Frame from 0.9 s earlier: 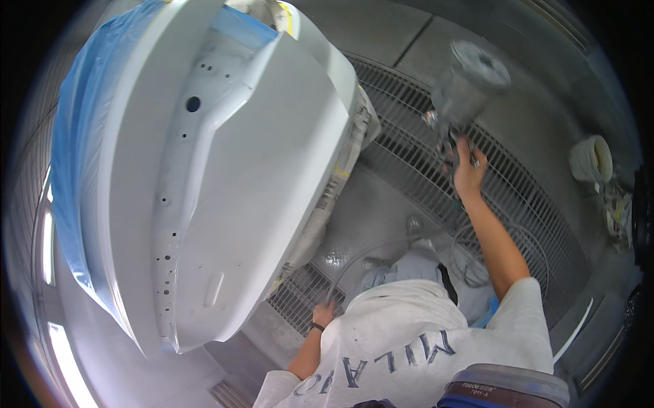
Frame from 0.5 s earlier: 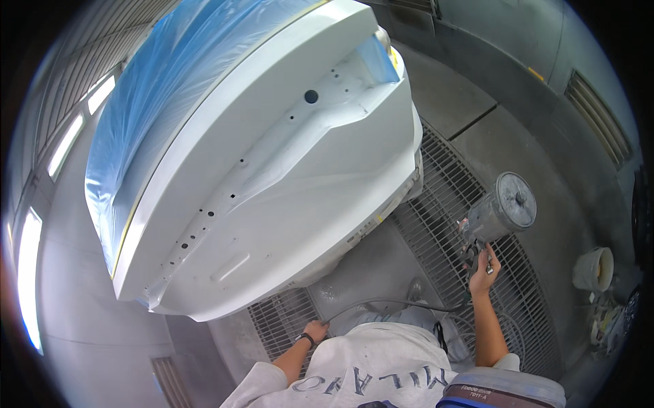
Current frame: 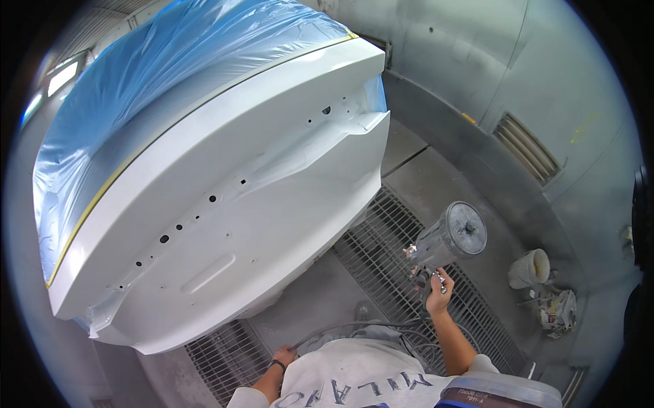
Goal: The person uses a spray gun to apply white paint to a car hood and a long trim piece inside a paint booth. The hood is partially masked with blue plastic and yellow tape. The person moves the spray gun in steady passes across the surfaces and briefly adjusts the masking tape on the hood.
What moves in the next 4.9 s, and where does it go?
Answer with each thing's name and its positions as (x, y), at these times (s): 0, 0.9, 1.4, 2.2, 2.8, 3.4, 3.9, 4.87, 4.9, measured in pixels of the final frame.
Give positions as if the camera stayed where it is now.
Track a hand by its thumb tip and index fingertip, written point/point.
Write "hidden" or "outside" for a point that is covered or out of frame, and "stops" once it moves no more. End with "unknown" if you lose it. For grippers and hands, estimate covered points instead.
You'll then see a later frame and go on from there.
paint spray gun with gray cup: (436, 250) (413, 290) (407, 301) (376, 277) (372, 275) (366, 270) (363, 266) stops
black air hose: (363, 323) (366, 364) (369, 343) (347, 324) (341, 324) (339, 320) (336, 317) stops
white car trunk lid: (235, 214) (235, 214) (235, 214) (235, 214) (154, 245) (151, 236) (177, 248) (181, 241) (182, 242)
left hand: (295, 351)/(291, 349) (302, 370)/(303, 370) (289, 347)/(287, 341) (223, 266)/(206, 259) (217, 242)/(219, 234) (209, 242)/(208, 233) (223, 255)/(223, 240) stops
right hand: (434, 275)/(427, 268) (412, 315)/(407, 307) (398, 319)/(400, 314) (374, 292)/(366, 287) (369, 291)/(362, 286) (364, 285)/(358, 279) (361, 282)/(356, 277) stops

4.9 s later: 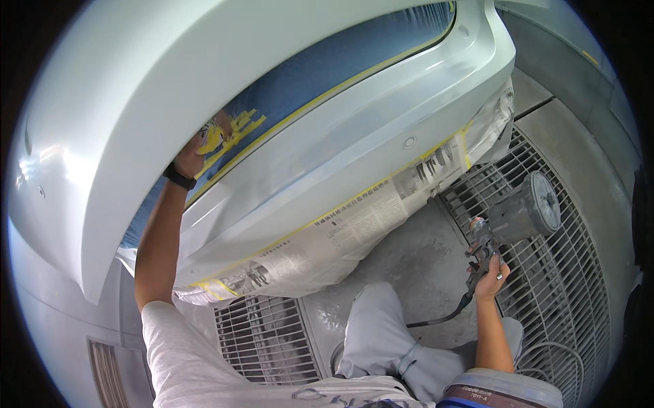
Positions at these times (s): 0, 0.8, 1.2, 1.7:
white car trunk lid: (123, 99) (142, 116) (144, 110) (140, 115)
left hand: (201, 146)/(217, 127) (199, 145)/(216, 119) (188, 142)/(219, 117) (193, 141)/(222, 111)

